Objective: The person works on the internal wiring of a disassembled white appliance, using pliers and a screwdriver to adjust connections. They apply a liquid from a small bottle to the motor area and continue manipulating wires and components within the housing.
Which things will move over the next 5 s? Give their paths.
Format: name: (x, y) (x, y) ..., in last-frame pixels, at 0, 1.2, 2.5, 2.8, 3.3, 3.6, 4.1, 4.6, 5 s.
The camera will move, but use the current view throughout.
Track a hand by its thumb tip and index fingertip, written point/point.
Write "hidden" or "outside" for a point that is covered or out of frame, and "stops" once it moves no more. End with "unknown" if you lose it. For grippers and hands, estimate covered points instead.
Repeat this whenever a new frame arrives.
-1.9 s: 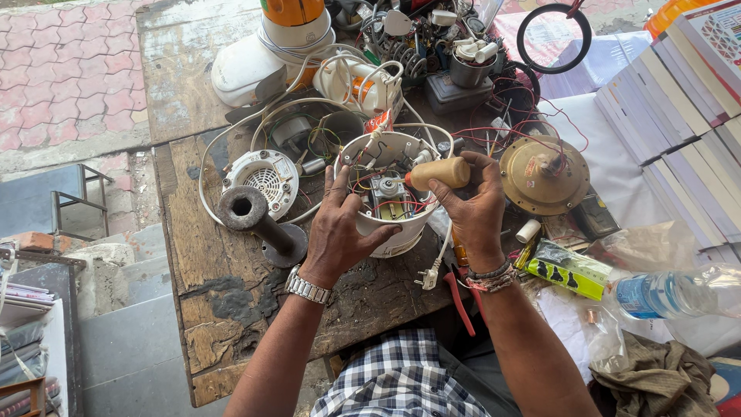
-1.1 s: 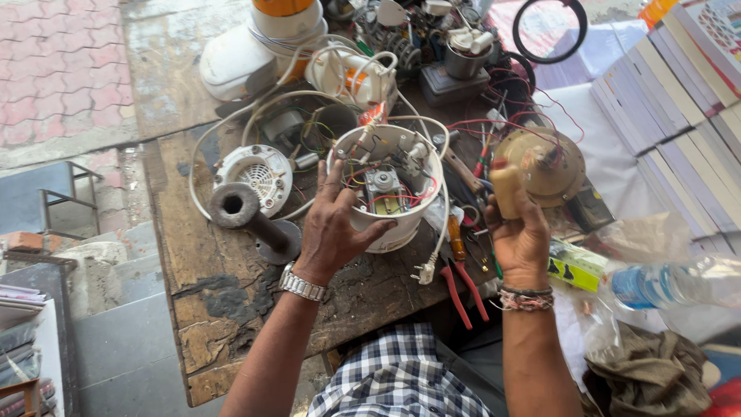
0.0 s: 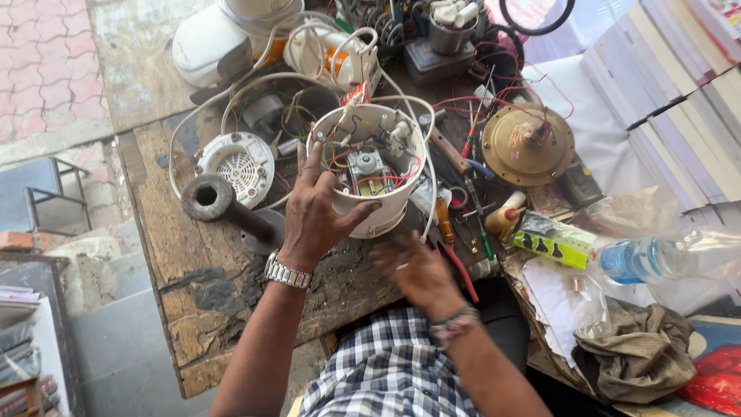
right hand: (418, 233)/(392, 237) (396, 226)/(373, 227) (399, 234)/(371, 238) (392, 233)/(371, 235) (398, 231)/(376, 233) (425, 207)/(392, 204) (425, 206)/(388, 198) (391, 242)/(362, 249) (375, 246)/(367, 253)

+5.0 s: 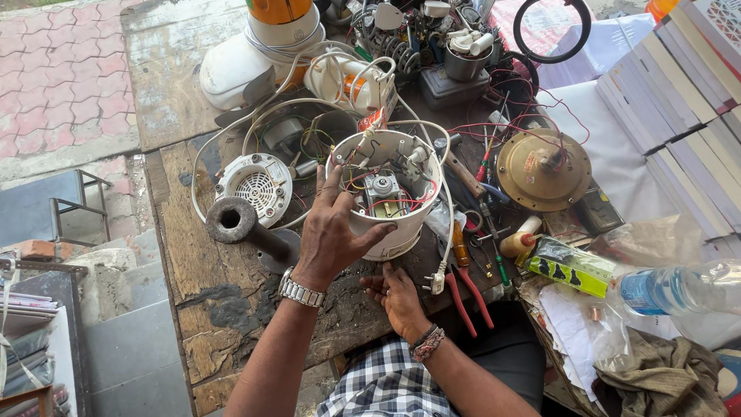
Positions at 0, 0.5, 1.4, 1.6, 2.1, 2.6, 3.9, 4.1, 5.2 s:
white appliance housing with motor: (383, 191) (383, 191) (384, 190) (384, 190) (384, 191) (384, 190) (382, 212) (385, 214) (388, 194)
left hand: (392, 227)/(352, 203) (393, 228)/(355, 202) (394, 228)/(355, 201) (394, 227)/(355, 200) (395, 227)/(355, 203) (395, 225)/(358, 200) (384, 261)/(350, 241) (383, 263)/(347, 248) (388, 232)/(346, 215)
right hand: (389, 263)/(380, 269) (380, 269)/(375, 267) (379, 269)/(375, 266) (379, 269)/(375, 266) (380, 269)/(375, 265) (378, 268)/(374, 264) (379, 268)/(377, 260) (379, 273)/(377, 262) (413, 247)/(395, 246)

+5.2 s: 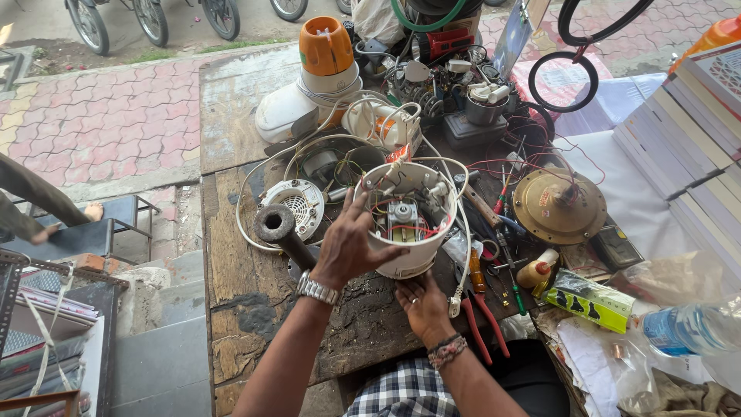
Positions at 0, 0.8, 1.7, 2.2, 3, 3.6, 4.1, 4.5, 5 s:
left hand: (404, 248)/(367, 233) (403, 220)/(374, 190) (407, 221)/(371, 203) (407, 224)/(373, 204) (410, 240)/(374, 225) stops
right hand: (429, 272)/(412, 270) (439, 256)/(421, 248) (423, 264)/(403, 263) (423, 264)/(403, 263) (414, 268)/(400, 270) stops

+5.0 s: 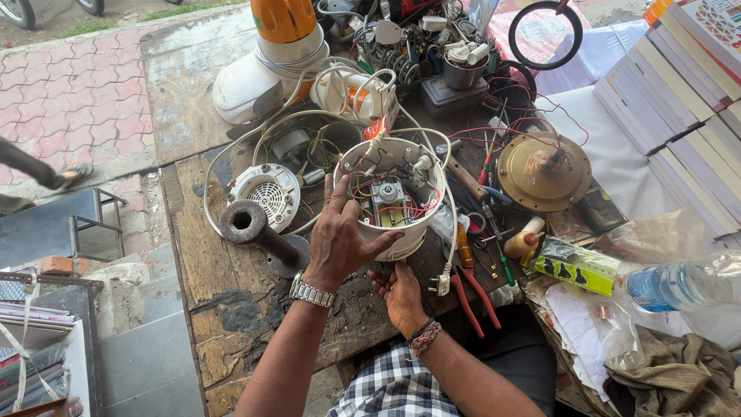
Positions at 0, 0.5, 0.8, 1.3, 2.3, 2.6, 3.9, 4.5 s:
small tan oil bottle with red nozzle: (521, 244) (521, 244) (521, 244) (521, 244) (528, 246) (523, 248) (440, 178) (439, 178)
right hand: (402, 258)/(387, 260) (402, 257)/(388, 261) (401, 258)/(388, 261) (402, 258)/(389, 265) (516, 256)/(555, 246) (504, 253)/(538, 247) (439, 185)/(464, 158) (438, 184)/(464, 159)

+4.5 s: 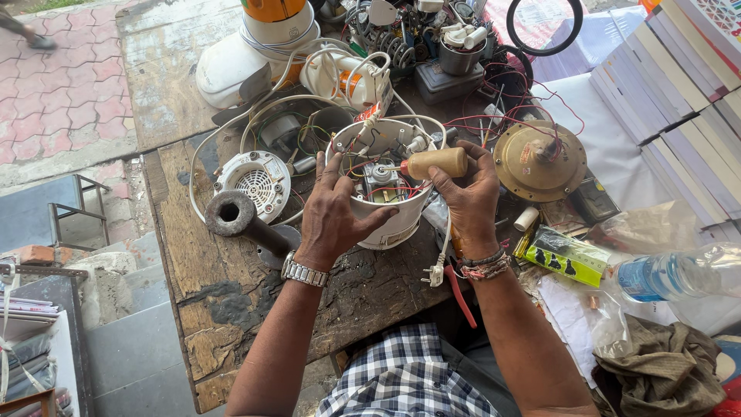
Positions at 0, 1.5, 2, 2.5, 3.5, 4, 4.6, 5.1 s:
small tan oil bottle with red nozzle: (435, 163) (441, 164) (570, 214) (523, 234) (515, 235) stops
right hand: (433, 170)/(459, 144) (445, 165)/(468, 146) (578, 224)/(579, 225) (511, 242)/(538, 222) (435, 215)/(398, 206) (408, 244)/(412, 239) (390, 176)/(402, 139) (395, 188)/(399, 151)

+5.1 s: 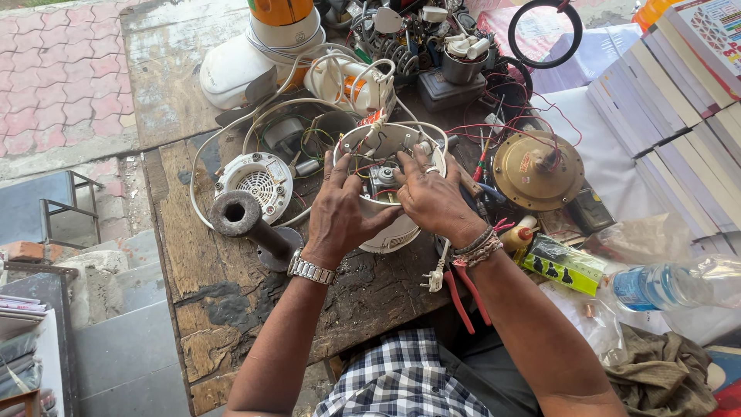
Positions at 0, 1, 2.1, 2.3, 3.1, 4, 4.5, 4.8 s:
white appliance housing with motor: (388, 186) (389, 187) (338, 174) (351, 174) (390, 190) (383, 205) stops
crumpled olive-brown rag: (658, 371) (658, 371) (658, 371) (656, 321) (645, 374) (667, 393) stops
left hand: (398, 209)/(358, 189) (400, 210)/(360, 185) (349, 207)/(309, 195) (362, 208)/(327, 168) (402, 220)/(359, 198) (384, 257)/(348, 243) (394, 285)/(369, 256) (415, 338)/(397, 308)
right hand: (401, 189)/(406, 153) (399, 186)/(406, 142) (469, 255)/(467, 247) (598, 305)/(630, 292) (638, 375)/(643, 369) (556, 334)/(564, 323) (500, 337)/(507, 323) (457, 335)/(471, 317)

